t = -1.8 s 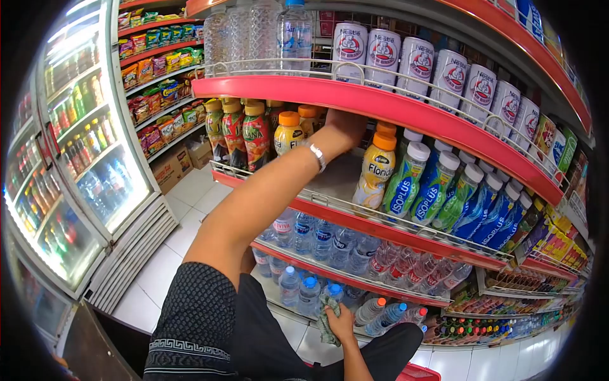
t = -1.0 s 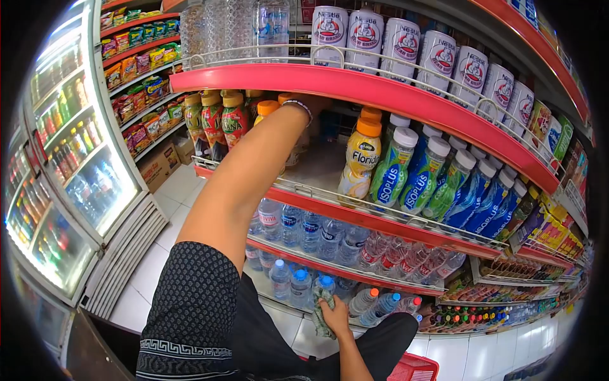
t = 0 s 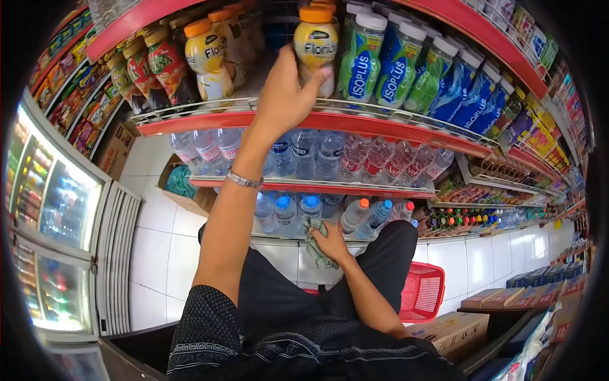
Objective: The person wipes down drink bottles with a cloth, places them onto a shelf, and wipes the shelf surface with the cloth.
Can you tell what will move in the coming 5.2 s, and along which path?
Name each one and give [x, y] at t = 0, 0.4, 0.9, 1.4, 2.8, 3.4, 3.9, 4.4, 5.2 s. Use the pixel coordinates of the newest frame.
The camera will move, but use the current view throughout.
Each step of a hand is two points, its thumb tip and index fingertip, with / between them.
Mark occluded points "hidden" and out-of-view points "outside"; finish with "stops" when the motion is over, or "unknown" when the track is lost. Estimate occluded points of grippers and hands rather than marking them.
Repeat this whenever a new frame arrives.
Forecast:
grey-green cloth: [319, 244] [342, 226] [319, 228] [284, 238] [288, 199] [297, 207] [310, 206] [311, 203] [311, 243]
orange-capped Floridina juice bottle: [316, 50] [242, 156] [325, 220] [296, 210] [298, 215] [304, 229] [296, 242] [298, 239] [292, 210]
left hand: [326, 71]/[307, 51] [283, 170]/[260, 124] [312, 217]/[320, 214] [275, 197]/[289, 195] [281, 201]/[296, 199] [299, 208]/[306, 201] [295, 208]/[316, 231] [282, 200]/[316, 228] [312, 217]/[285, 196]
right hand: [313, 231]/[317, 227] [358, 219]/[352, 202] [316, 242]/[313, 225] [284, 260]/[279, 241] [299, 210]/[292, 194] [301, 222]/[297, 205] [306, 193]/[313, 192] [309, 194]/[313, 191] [311, 213]/[295, 209]

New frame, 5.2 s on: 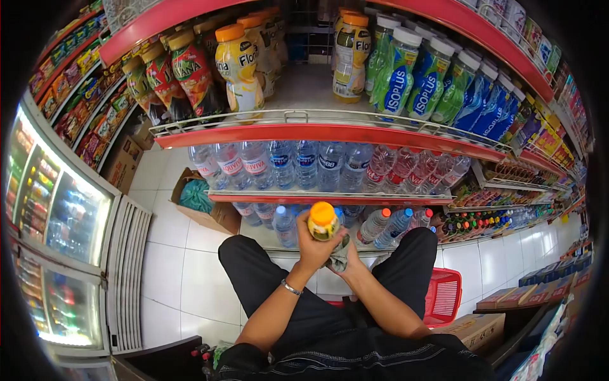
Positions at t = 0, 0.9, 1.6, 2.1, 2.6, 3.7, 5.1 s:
grey-green cloth: [339, 255] [324, 211] [328, 254] [350, 254] [343, 246] stops
orange-capped Floridina juice bottle: [323, 224] [329, 238] [307, 215] [346, 222] [310, 48] [309, 60] hidden
left hand: [344, 230]/[316, 209] [317, 216]/[329, 211] [287, 210]/[307, 204] [348, 232]/[331, 199] [316, 76]/[277, 32] [305, 40]/[313, 12] [317, 39]/[310, 4]
right hand: [338, 225]/[322, 222] [334, 212]/[334, 195] [335, 239]/[331, 230] [354, 230]/[343, 226] [345, 232]/[343, 230] stops

